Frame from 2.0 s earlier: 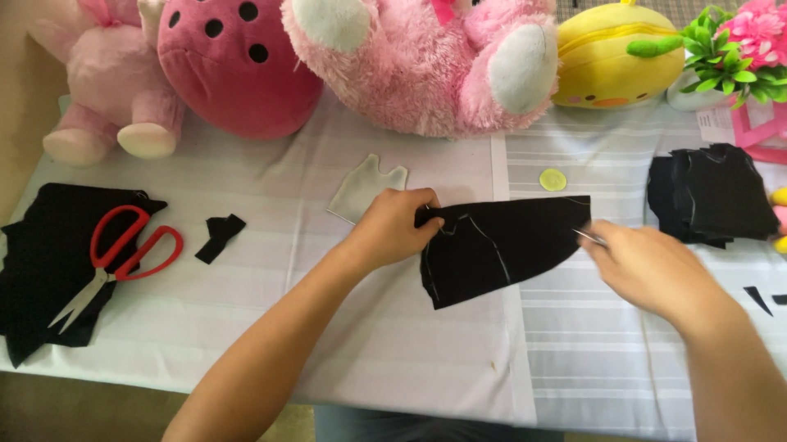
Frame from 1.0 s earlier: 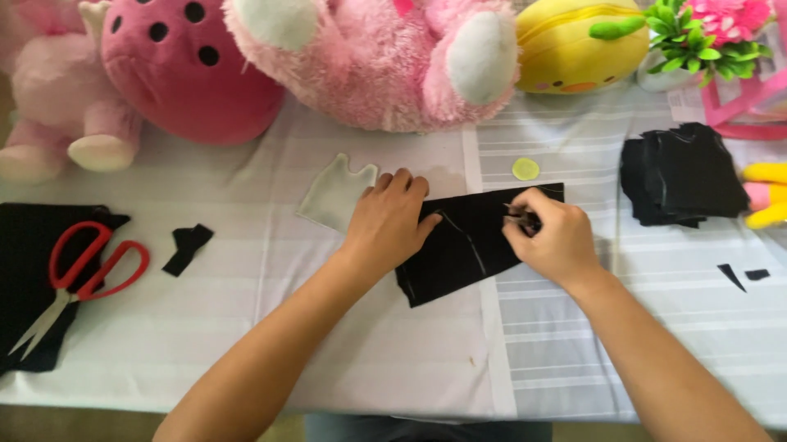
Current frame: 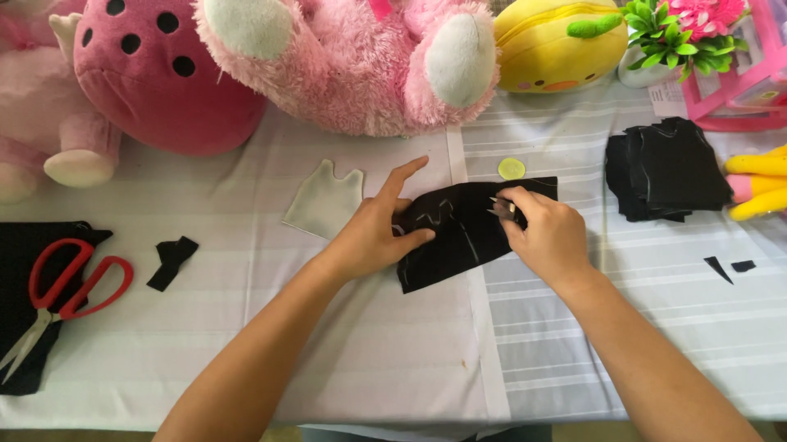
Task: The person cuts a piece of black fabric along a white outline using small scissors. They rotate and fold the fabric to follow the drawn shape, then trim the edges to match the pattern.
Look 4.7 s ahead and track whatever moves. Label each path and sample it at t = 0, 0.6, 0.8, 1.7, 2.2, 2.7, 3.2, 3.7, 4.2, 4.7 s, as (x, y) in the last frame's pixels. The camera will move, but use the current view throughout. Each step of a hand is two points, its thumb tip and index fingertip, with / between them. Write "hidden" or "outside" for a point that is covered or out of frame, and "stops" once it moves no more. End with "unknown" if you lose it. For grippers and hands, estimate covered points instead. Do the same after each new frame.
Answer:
black fabric piece with white outline: (465, 228) (465, 224) (464, 226) (481, 223) (485, 220) (490, 225) (501, 228) (522, 240) (482, 229) (473, 226)
small black scissors (thread snips): (508, 211) (510, 209) (508, 211) (633, 214) (674, 312) outside outside outside (630, 294) (567, 222)
left hand: (432, 238)/(427, 166) (426, 219)/(421, 209) (435, 223)/(425, 185) (454, 235)/(465, 223) (456, 247)/(469, 247) (461, 257)/(474, 258) (466, 242)/(492, 247) (496, 268)/(518, 270) (460, 226)/(472, 219) (450, 215)/(475, 220)
right hand: (502, 216)/(503, 202) (500, 211)/(503, 202) (497, 212)/(499, 202) (615, 194)/(591, 192) (649, 309)/(615, 307) outside outside outside (603, 296)/(639, 312) (532, 211)/(557, 236)

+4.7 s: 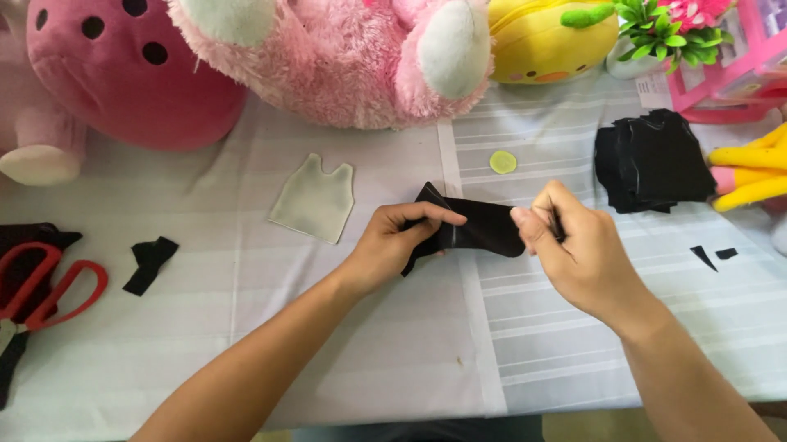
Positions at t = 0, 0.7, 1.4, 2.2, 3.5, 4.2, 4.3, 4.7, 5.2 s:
black fabric piece with white outline: (461, 228) (435, 208) (428, 205) (435, 209) (433, 209) stops
small black scissors (thread snips): (556, 225) (513, 217) (463, 250) (460, 249) (461, 248) (458, 245) (458, 245) (460, 249) (460, 252)
left hand: (438, 217)/(463, 222) (414, 202)/(433, 186) (418, 214)/(426, 195) (426, 219)/(437, 198) (439, 229)/(439, 194) (438, 231)/(439, 193) (440, 232)/(439, 193) (427, 220)/(437, 195) (427, 221)/(435, 196)
right hand: (521, 213)/(546, 239) (485, 219)/(485, 240) (459, 227)/(429, 238) (456, 233)/(431, 236) (459, 230)/(443, 237) (457, 233)/(443, 238) (457, 232)/(443, 238) stops

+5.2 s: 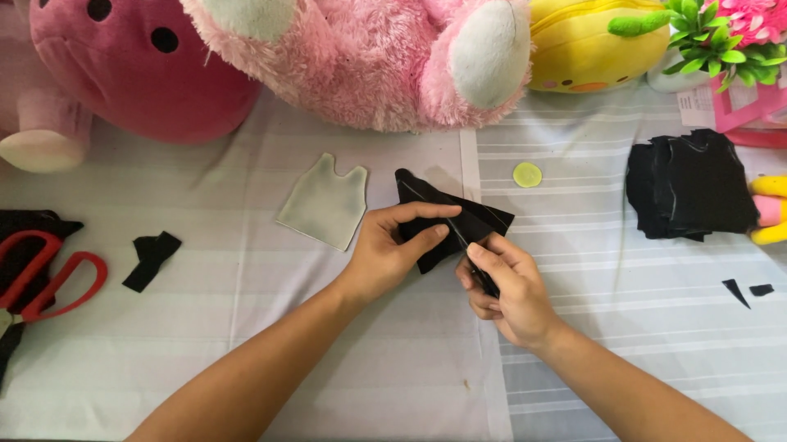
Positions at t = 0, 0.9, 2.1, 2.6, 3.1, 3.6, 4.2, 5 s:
black fabric piece with white outline: (449, 221) (446, 228) (443, 223) (442, 228) (445, 231) (447, 231) (441, 225) (442, 241)
small black scissors (thread snips): (476, 263) (475, 260) (475, 257) (474, 260) (476, 263) (473, 260) (473, 262) (492, 247)
left hand: (446, 230)/(456, 205) (459, 251)/(462, 205) (438, 223)/(452, 199) (449, 242)/(453, 202) (458, 253)/(461, 206) (458, 256)/(462, 208) (431, 215)/(448, 194) (447, 246)/(439, 170)
right hand: (474, 247)/(462, 253) (473, 245)/(456, 243) (473, 242)/(465, 248) (474, 245)/(460, 247) (473, 242)/(458, 247) (468, 243)/(460, 253) (472, 246)/(458, 248) (469, 248)/(469, 226)

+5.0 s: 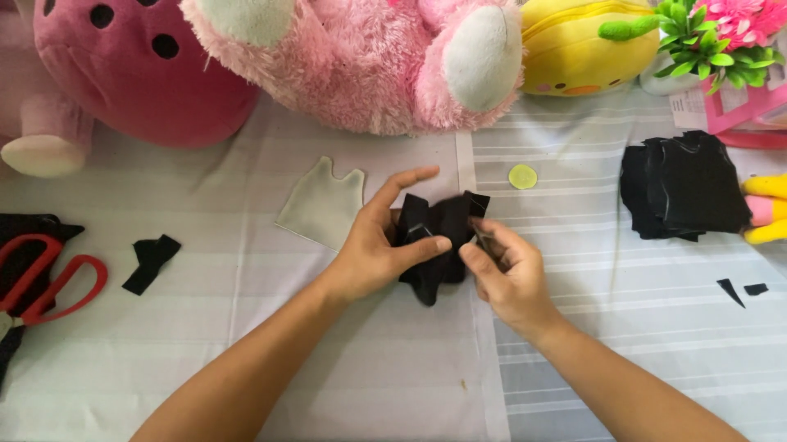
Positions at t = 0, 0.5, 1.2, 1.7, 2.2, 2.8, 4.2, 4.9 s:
black fabric piece with white outline: (438, 241) (441, 235) (451, 248) (459, 248) (486, 248) (495, 256) (448, 235) (445, 240)
small black scissors (thread snips): (487, 247) (510, 237) (498, 250) (562, 228) (732, 343) outside (515, 213) (484, 240)
left hand: (442, 245)/(434, 170) (447, 248)/(439, 167) (442, 247)/(458, 239) (448, 254)/(465, 253) (483, 288)/(500, 278) (494, 308)/(505, 291) (433, 236)/(439, 228) (446, 227)/(452, 215)
right hand: (465, 247)/(465, 226) (488, 233)/(485, 240) (507, 256)/(507, 268) (562, 234)/(543, 219) (723, 344)/(686, 341) outside (517, 220)/(492, 217) (464, 239)/(455, 225)

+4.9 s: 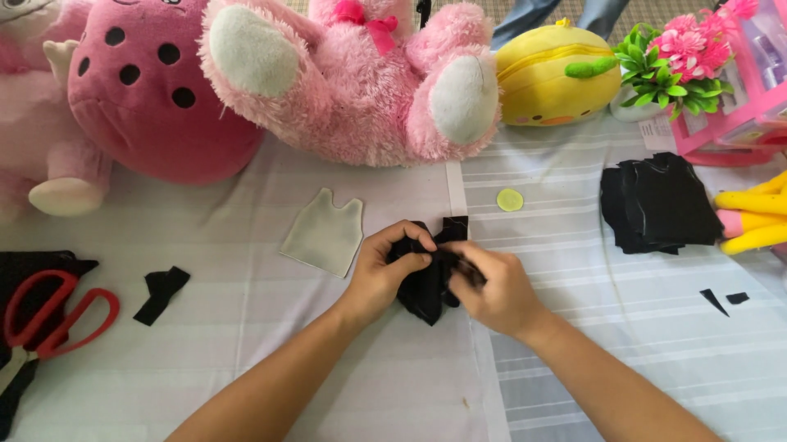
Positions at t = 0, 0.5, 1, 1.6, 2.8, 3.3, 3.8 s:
black fabric piece with white outline: (429, 273) (437, 254) (447, 255) (438, 254) (429, 256) stops
small black scissors (thread snips): (467, 271) (493, 249) (511, 238) (500, 257) (483, 263) (473, 269) (470, 271)
left hand: (430, 261)/(434, 250) (448, 272)/(447, 246) (449, 261)/(456, 249) (429, 243)/(438, 230) (428, 240)/(437, 226) (430, 252)/(433, 226) (431, 254)/(433, 226)
right hand: (448, 271)/(439, 258) (477, 242)/(470, 235) (494, 228)/(489, 224) (504, 233)/(479, 221) (484, 245)/(460, 233) (469, 254)/(456, 253) (462, 257)/(452, 261)

